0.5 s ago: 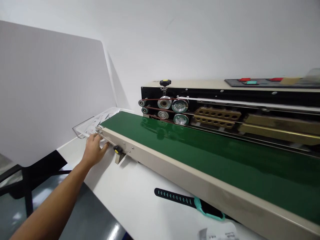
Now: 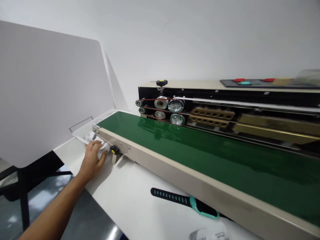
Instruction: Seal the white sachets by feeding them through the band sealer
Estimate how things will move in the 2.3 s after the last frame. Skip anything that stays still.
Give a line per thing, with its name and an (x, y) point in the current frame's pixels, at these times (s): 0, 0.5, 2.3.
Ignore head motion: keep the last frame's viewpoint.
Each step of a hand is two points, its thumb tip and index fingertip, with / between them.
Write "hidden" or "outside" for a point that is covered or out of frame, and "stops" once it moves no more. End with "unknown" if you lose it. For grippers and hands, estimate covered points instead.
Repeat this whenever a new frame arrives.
left hand: (107, 150)/(105, 146) outside/(195, 224) outside

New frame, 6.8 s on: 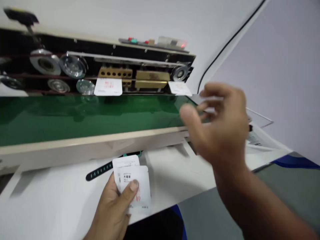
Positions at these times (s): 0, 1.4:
right hand: (182, 110)/(200, 89) (185, 87)/(185, 87)

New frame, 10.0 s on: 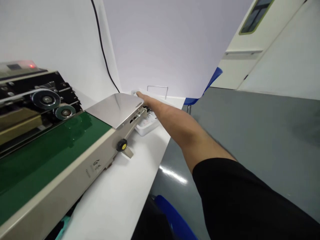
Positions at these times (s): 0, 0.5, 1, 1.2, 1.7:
small bunch of white sachets: hidden (182, 81) (81, 239) (74, 238) outside

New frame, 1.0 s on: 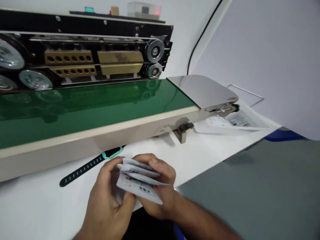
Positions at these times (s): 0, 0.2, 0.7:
small bunch of white sachets: (142, 179) (133, 172) (137, 174)
left hand: (132, 178)/(121, 158) (125, 178)/(113, 159) (116, 173)/(118, 163)
right hand: (135, 187)/(154, 163) (132, 187)/(143, 154) (144, 179)/(153, 149)

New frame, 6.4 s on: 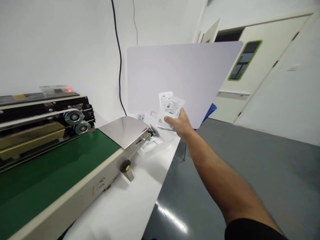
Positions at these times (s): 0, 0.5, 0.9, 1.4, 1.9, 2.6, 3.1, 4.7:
bunch of white printed sachets: (169, 111) (83, 235) outside outside outside outside outside hidden
right hand: (164, 116)/(168, 106) outside/(90, 209) outside/(86, 205) outside/(65, 225) outside/(75, 216) outside/(81, 220) outside/(90, 215) unknown

